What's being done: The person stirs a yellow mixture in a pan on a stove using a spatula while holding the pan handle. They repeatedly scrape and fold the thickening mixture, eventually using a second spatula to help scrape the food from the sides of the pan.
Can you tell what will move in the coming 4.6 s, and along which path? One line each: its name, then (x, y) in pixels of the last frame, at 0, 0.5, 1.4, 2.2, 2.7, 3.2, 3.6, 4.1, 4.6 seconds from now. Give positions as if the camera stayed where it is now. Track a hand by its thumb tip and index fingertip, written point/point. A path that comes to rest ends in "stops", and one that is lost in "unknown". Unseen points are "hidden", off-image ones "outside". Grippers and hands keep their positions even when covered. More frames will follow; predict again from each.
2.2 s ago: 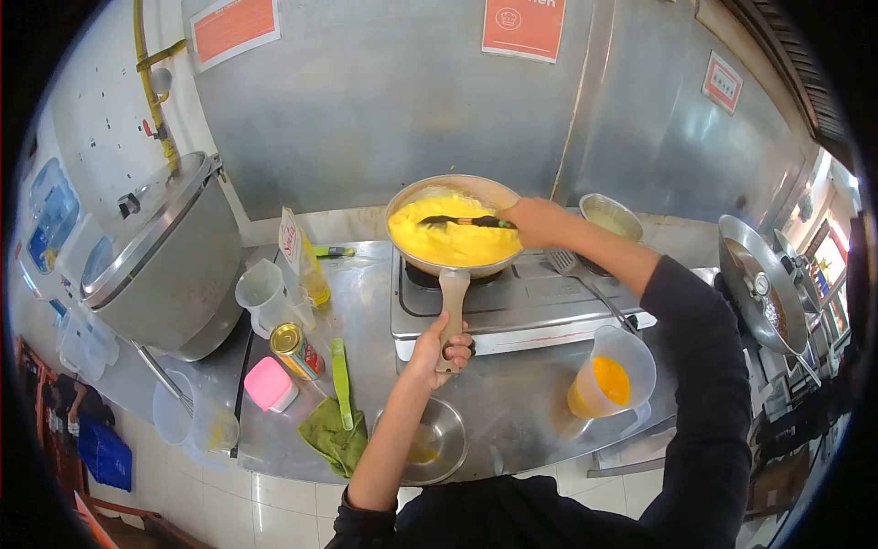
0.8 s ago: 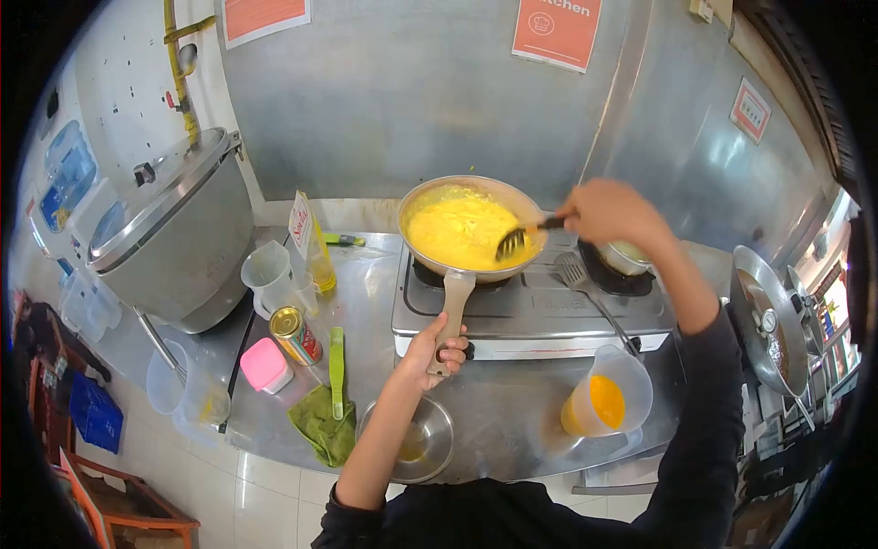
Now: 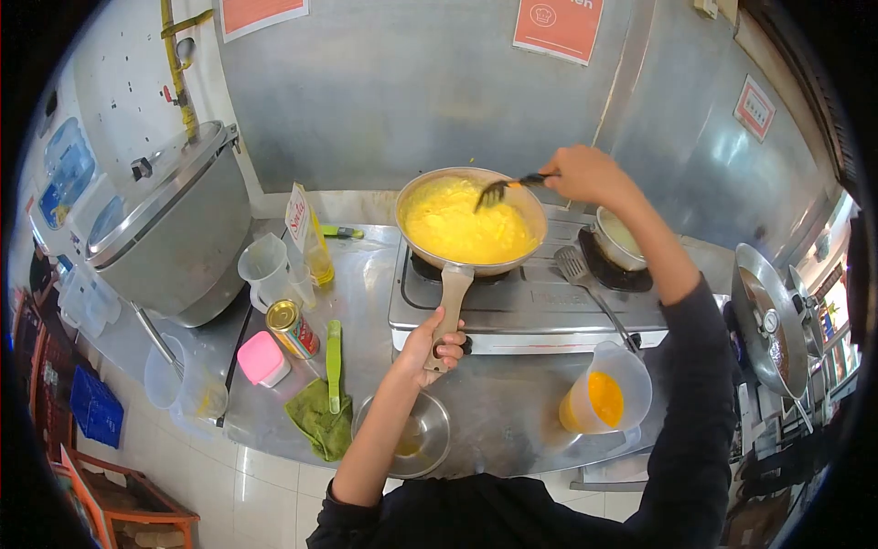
black slotted spatula: (514, 183) (516, 203) (474, 228) (506, 242) (465, 212) (498, 217) (496, 224) (466, 195) (518, 228)
left hand: (441, 305)/(458, 324) (442, 314)/(463, 321) (450, 321)/(464, 338) (456, 330)/(470, 342) stops
right hand: (554, 186)/(547, 174) (546, 208)/(545, 206) (520, 237)/(512, 228) (559, 251)/(546, 234) (503, 216)/(502, 215) (540, 222)/(531, 216) (543, 225)/(530, 213) (494, 197)/(490, 193) (574, 216)/(550, 216)

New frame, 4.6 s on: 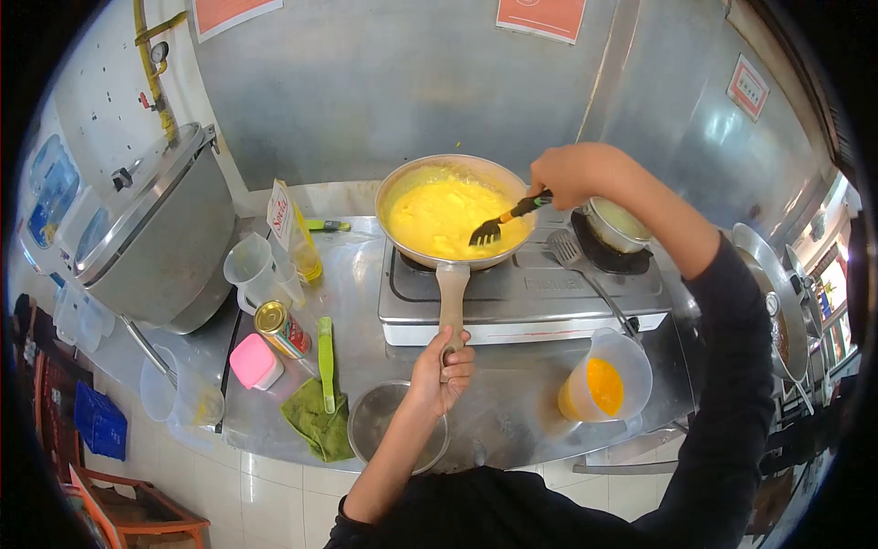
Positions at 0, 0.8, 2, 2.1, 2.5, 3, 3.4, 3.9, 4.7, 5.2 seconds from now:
black slotted spatula: (508, 215) (492, 171) (519, 215) (507, 203) (463, 162) (465, 215) (460, 183) (510, 227) (481, 228) (474, 193)
right hand: (567, 201)/(541, 201) (531, 158)/(517, 149) (523, 191)/(522, 182) (502, 206)/(503, 201) (489, 157)/(492, 152) (511, 207)/(497, 195) (485, 192)/(482, 180) (555, 217)/(550, 215) (526, 243)/(513, 228) (503, 203)/(498, 199)

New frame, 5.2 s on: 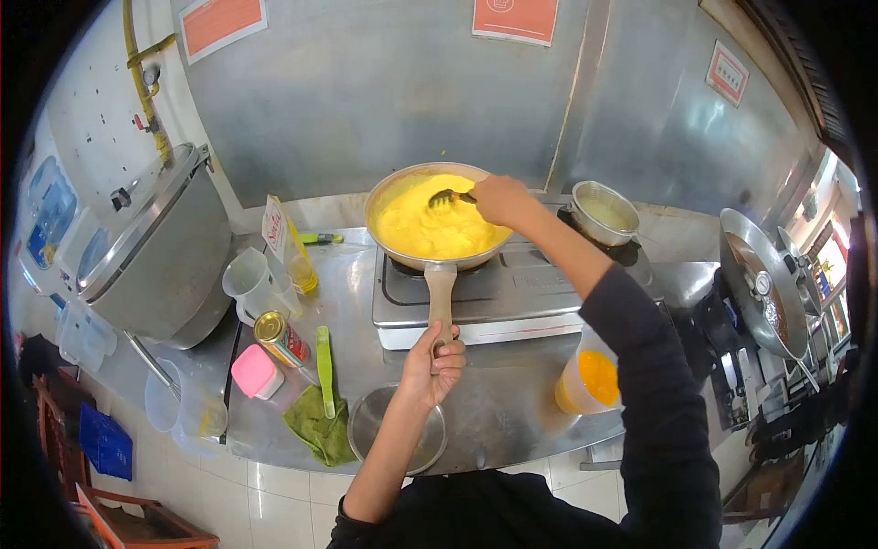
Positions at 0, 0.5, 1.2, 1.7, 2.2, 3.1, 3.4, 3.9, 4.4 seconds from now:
black slotted spatula: (457, 196) (492, 222) (437, 194) (497, 196) (465, 186) (432, 214) (425, 196) (496, 216) (427, 187)
right hand: (484, 204)/(480, 201) (527, 214)/(511, 206) (467, 204)/(459, 197) (545, 176)/(531, 172) (506, 189)/(493, 184) (483, 205)/(465, 208) (459, 216)/(465, 221) (547, 201)/(526, 194) (457, 177)/(456, 176)

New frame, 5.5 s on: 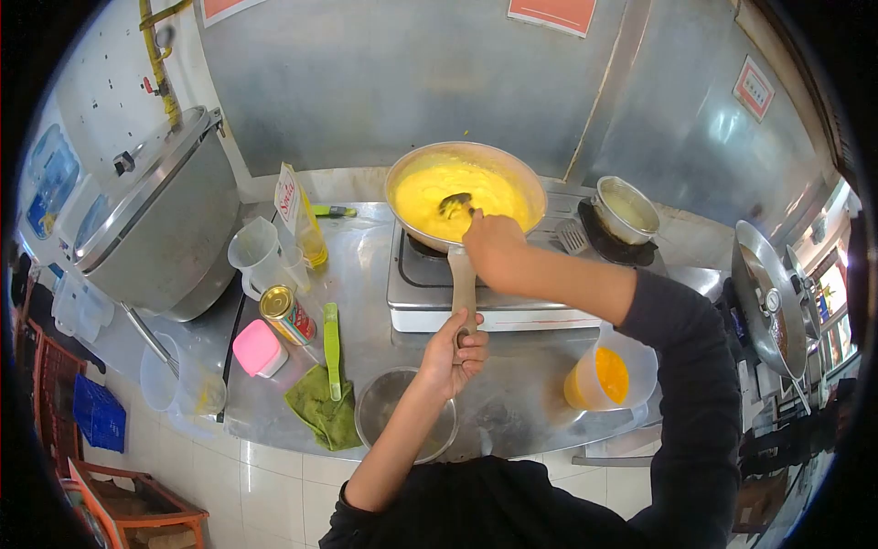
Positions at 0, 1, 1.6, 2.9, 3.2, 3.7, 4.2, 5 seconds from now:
black slotted spatula: (464, 205) (469, 206) (530, 187) (488, 191) (450, 170) (528, 196) (464, 181) (451, 174)
right hand: (489, 256)/(487, 236) (501, 241)/(500, 238) (580, 180)/(570, 175) (536, 193)/(528, 193) (489, 173)/(482, 171) (571, 190)/(556, 186) (513, 183)/(491, 176) (480, 180)/(479, 179)

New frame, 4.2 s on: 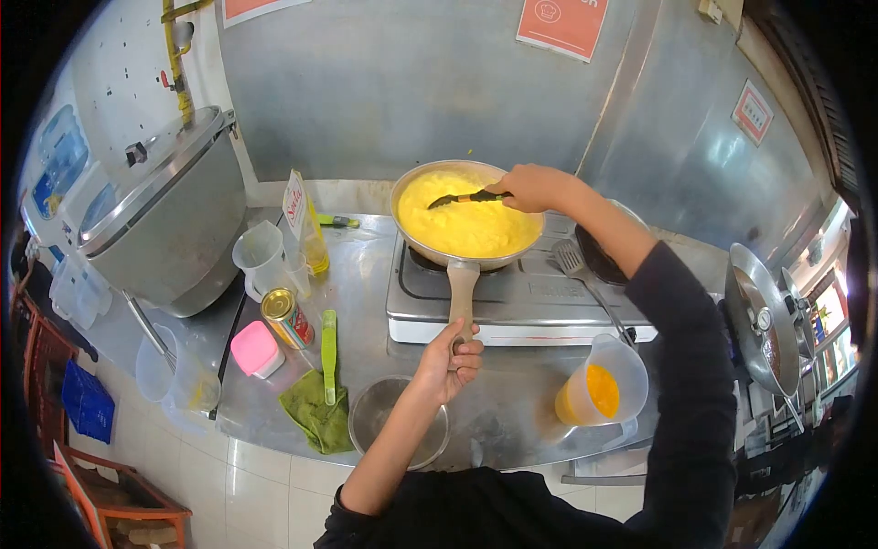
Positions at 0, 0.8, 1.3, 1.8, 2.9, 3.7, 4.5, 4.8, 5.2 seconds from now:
black slotted spatula: (466, 198) (454, 191) (496, 219) (506, 204) (547, 266) (411, 266) (401, 276) (410, 272) (412, 270)
metal slotted spatula: (594, 292) (594, 292) (594, 292) (594, 292) (594, 292) (597, 295) (563, 231) (508, 229) (469, 205)
right hand: (513, 202)/(493, 194) (482, 198)/(480, 196) (551, 220)/(527, 215) (527, 202)/(526, 199) (576, 323)/(579, 297) (622, 334)/(633, 318) (630, 271)/(614, 247) (556, 233)/(539, 228) (503, 210)/(503, 211)

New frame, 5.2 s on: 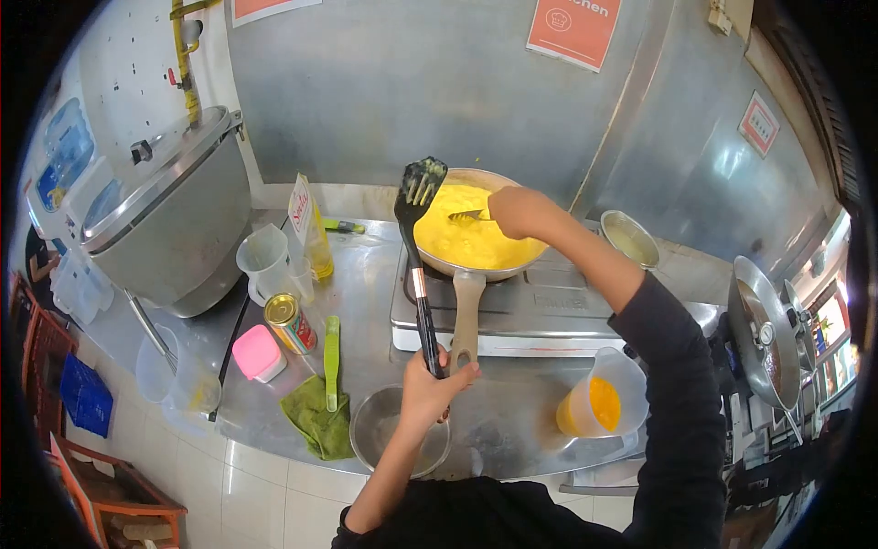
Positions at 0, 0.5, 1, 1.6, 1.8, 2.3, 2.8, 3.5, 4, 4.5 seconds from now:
metal slotted spatula: (476, 215) (473, 219) (539, 218) (527, 245) (518, 232) (496, 201) (505, 242) (550, 248) (485, 220) (543, 248)
right hand: (511, 222)/(511, 223) (497, 241)/(494, 239) (590, 218)/(573, 210) (566, 237)/(563, 239) (552, 235)/(552, 237) (537, 192)/(528, 188) (533, 243)/(532, 242) (596, 222)/(582, 218) (518, 226)/(520, 225) (593, 215)/(580, 216)

